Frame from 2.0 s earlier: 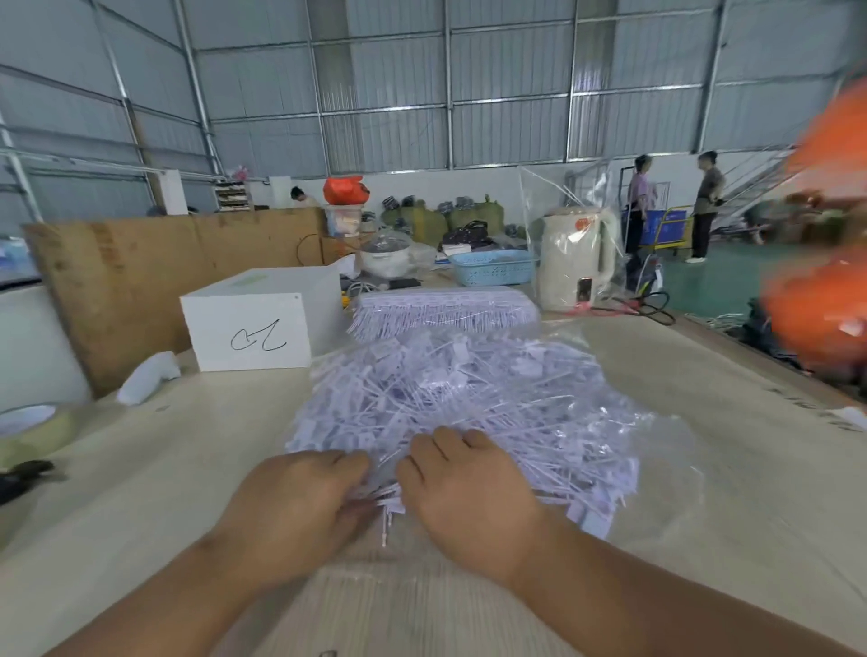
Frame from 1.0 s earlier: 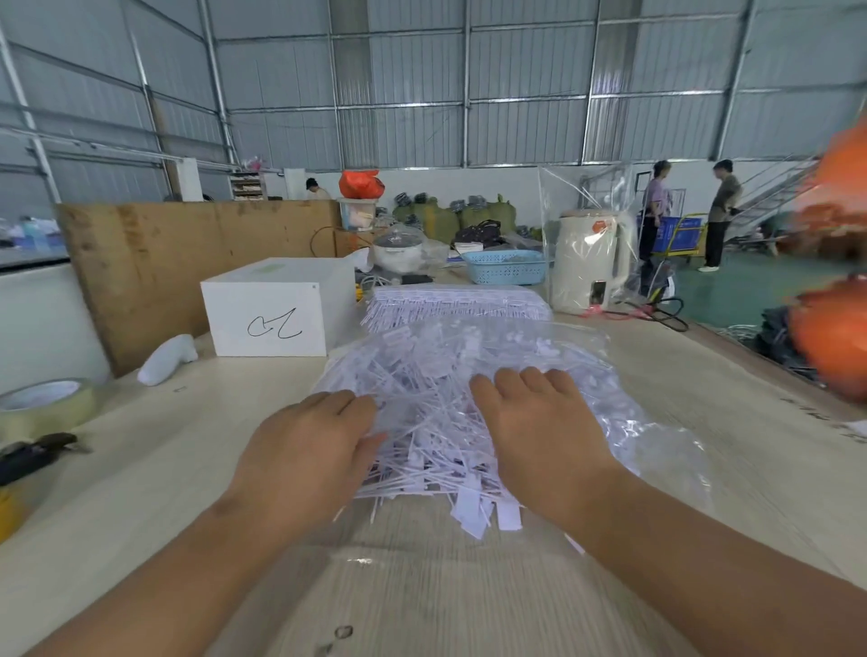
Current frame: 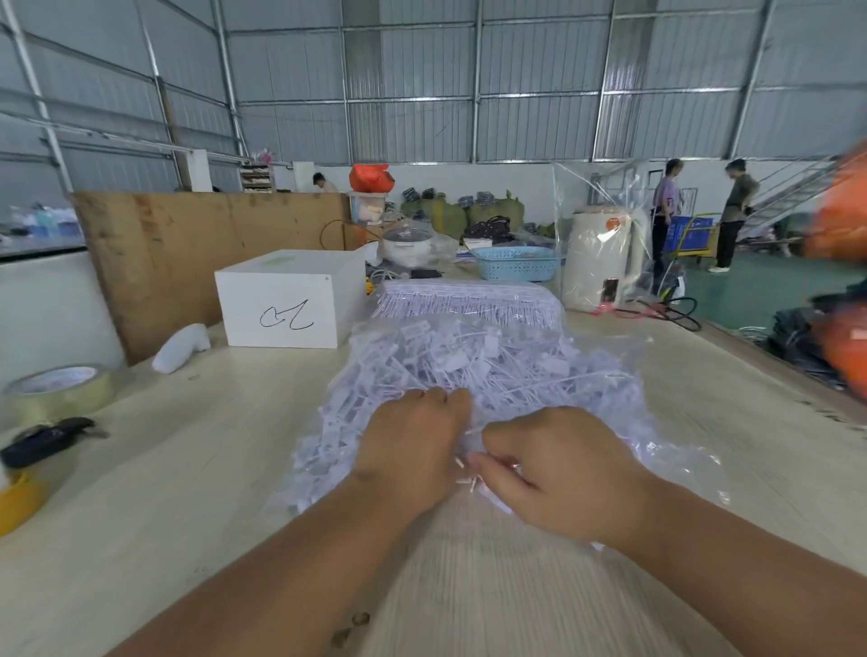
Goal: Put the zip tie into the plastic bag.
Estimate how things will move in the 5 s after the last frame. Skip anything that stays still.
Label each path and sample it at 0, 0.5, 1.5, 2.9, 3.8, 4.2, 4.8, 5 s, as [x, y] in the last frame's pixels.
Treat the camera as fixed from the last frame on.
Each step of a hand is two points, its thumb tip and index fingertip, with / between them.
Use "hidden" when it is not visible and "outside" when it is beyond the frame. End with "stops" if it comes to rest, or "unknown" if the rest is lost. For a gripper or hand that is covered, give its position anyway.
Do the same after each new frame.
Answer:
clear plastic bag of white zip ties: [484, 406] [490, 406] [501, 407] [504, 403] [485, 400] [498, 404] stops
left hand: [472, 456]/[455, 420] [513, 515]/[485, 424] [543, 511]/[556, 469] [545, 479]/[541, 477] [467, 442]/[432, 460] [458, 446]/[438, 457] [425, 441]/[432, 376] [386, 434]/[379, 395]
right hand: [474, 457]/[517, 472] [496, 488]/[501, 442] [546, 490]/[555, 486] [538, 440]/[565, 466] [539, 477]/[523, 435] [556, 498]/[541, 434] [525, 484]/[561, 460] [554, 488]/[573, 461]

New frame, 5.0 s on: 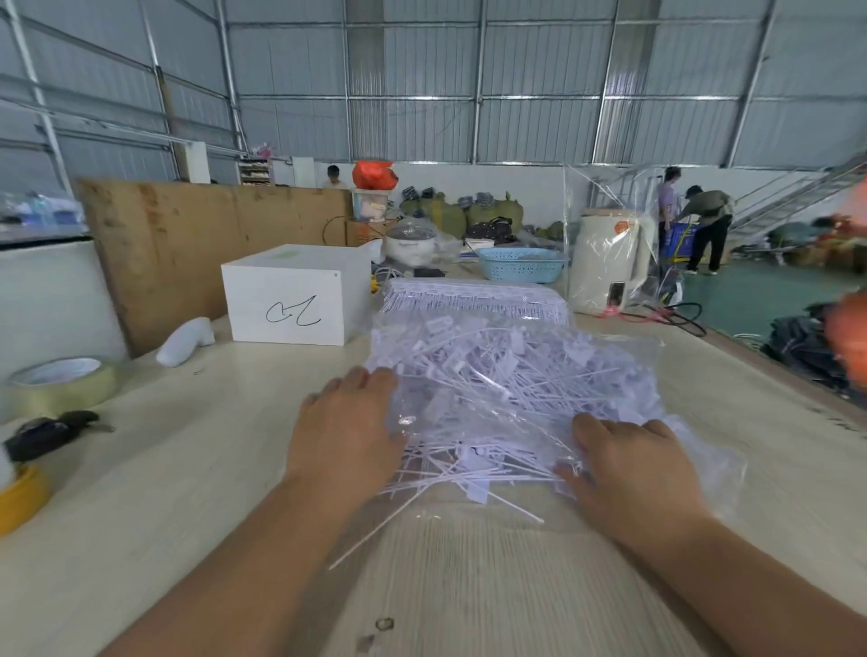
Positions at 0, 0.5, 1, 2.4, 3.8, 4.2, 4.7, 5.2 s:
left hand: [402, 434]/[395, 394] [422, 468]/[374, 452] [331, 440]/[334, 438] [337, 503]/[338, 498] [317, 514]/[281, 521] [273, 461]/[267, 474] [378, 462]/[377, 414] [457, 418]/[471, 412]
right hand: [570, 492]/[592, 465] [527, 469]/[572, 460] [555, 499]/[577, 461] [567, 532]/[538, 512] [403, 524]/[414, 485] [401, 521]/[406, 443] [460, 447]/[482, 412] [489, 467]/[491, 423]

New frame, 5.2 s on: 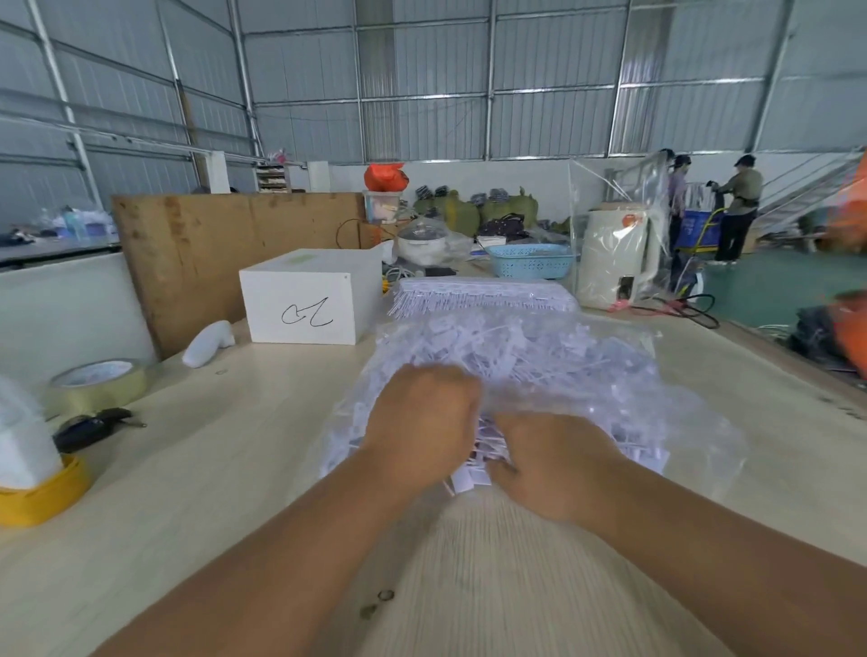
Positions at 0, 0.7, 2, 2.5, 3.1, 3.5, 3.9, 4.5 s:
clear plastic bag of white zip ties: [522, 393] [508, 397] [506, 395] [504, 399] [516, 407] [510, 406] stops
left hand: [456, 409]/[470, 403] [510, 497]/[455, 477] [463, 460]/[438, 477] [500, 481]/[469, 460] [524, 474]/[547, 443] [517, 517]/[519, 514] [509, 528]/[519, 532] [515, 541]/[529, 538]
right hand: [489, 454]/[492, 414] [565, 499]/[559, 478] [524, 460]/[514, 457] [577, 503]/[588, 502] [631, 506]/[590, 485] [598, 480]/[636, 502] [608, 469]/[603, 473] [585, 447]/[582, 426]

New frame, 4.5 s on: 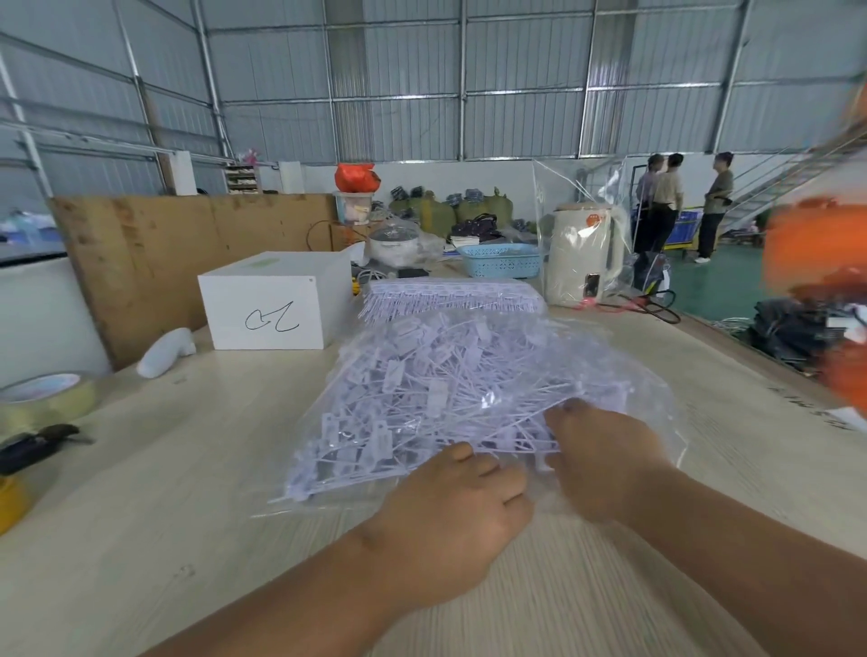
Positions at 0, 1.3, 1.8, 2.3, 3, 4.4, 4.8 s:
left hand: [475, 543]/[488, 540] [412, 458]/[395, 473] [404, 488]/[377, 487] [386, 456]/[366, 454] [441, 431]/[427, 414] [328, 471]/[310, 459] [290, 465]/[274, 451]
right hand: [546, 445]/[543, 425] [423, 477]/[421, 468] [414, 467]/[433, 468] [485, 461]/[494, 464] [453, 512]/[468, 521] [504, 436]/[518, 428] [424, 483]/[428, 473]

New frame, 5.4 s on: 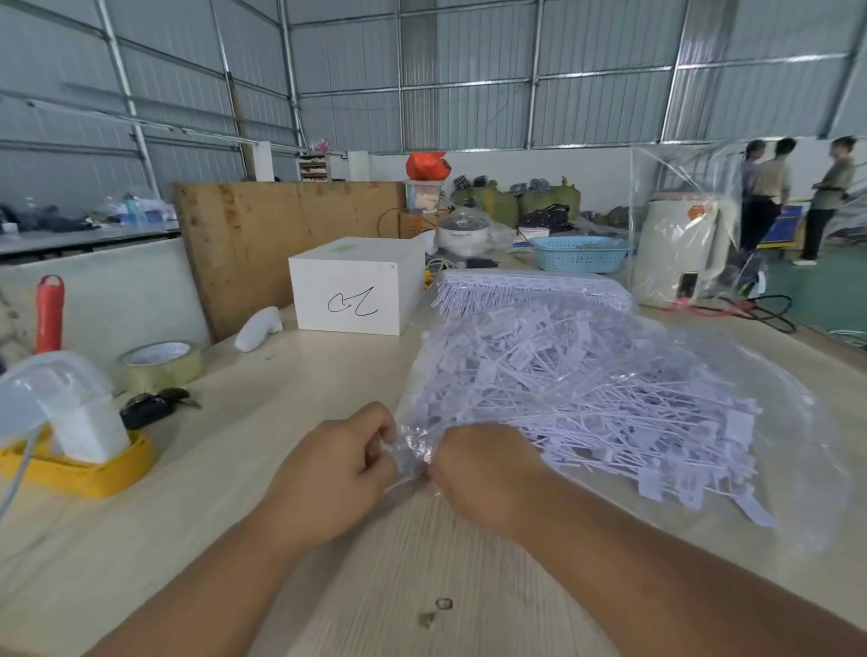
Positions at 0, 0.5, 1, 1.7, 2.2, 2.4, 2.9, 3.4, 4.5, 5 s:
clear plastic bag of white zip ties: [569, 400] [567, 400] [566, 399] [591, 403] [585, 403] [577, 405] [572, 410] [578, 406] [572, 402] [568, 401]
left hand: [393, 458]/[388, 451] [366, 473]/[366, 463] [367, 438]/[356, 428] [458, 451]/[453, 456] [517, 466]/[506, 393] [532, 471]/[546, 399] [540, 487]/[526, 444] [545, 436]/[546, 423] [581, 487]/[576, 482] [445, 497]/[444, 481]
right hand: [446, 462]/[439, 467] [437, 449]/[439, 438] [444, 449]/[443, 439] [519, 534]/[501, 505] [654, 457]/[626, 412] [635, 486]/[610, 461] [573, 492]/[592, 492] [605, 504]/[616, 502] [694, 498]/[677, 484] [667, 489]/[635, 443]

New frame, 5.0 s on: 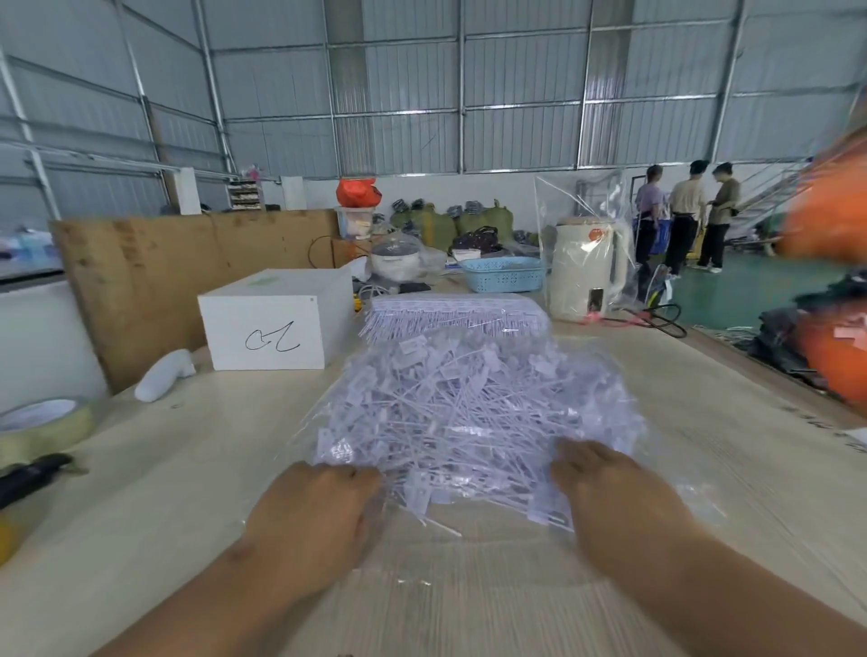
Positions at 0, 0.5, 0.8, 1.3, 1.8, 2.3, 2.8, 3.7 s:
left hand: [357, 540]/[352, 524] [369, 408]/[350, 381] [400, 449]/[392, 449] [428, 427]/[401, 378] [466, 423]/[451, 376] [471, 466]/[450, 402] [454, 481]/[443, 416] [436, 486]/[420, 416]
right hand: [567, 502]/[539, 459] [498, 467]/[507, 379] [476, 488]/[483, 433] [481, 443]/[502, 385] [449, 438]/[455, 381] [465, 471]/[465, 401] [478, 486]/[469, 418] [488, 494]/[472, 432]

